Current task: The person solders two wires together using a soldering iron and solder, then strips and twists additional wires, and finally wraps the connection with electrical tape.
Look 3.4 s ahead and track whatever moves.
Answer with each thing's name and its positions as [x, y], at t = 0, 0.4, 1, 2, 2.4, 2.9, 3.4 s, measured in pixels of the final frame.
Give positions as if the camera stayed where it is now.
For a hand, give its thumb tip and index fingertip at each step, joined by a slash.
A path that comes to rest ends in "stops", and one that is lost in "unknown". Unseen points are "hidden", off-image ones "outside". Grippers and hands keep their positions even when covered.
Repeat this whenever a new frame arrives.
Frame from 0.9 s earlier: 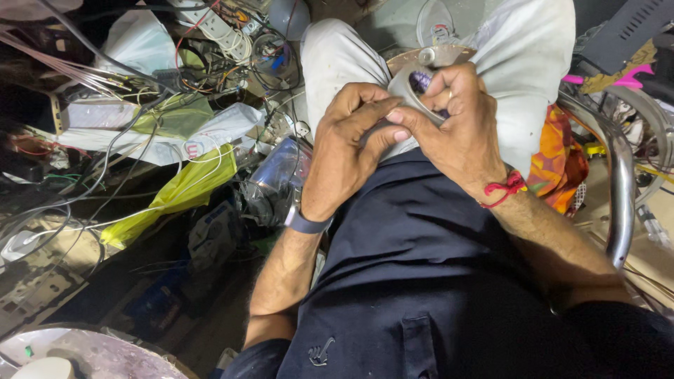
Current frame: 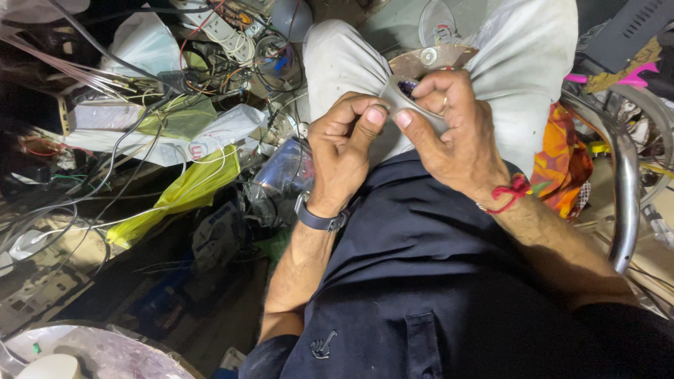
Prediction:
thin red and white wires with green tip: hidden [388, 123] [374, 163] hidden hidden [366, 154] [362, 181]
left hand: [381, 110]/[386, 107] [386, 116]/[385, 116] [397, 129]/[390, 112] [376, 106]/[374, 107] [365, 96]/[369, 103] [387, 107]/[389, 102] [393, 110]/[390, 97]
right hand: [401, 114]/[426, 82] [396, 124]/[427, 87] [395, 120]/[433, 83] [388, 127]/[419, 88] [388, 117]/[421, 86] [399, 117]/[430, 88] [394, 115]/[432, 84]

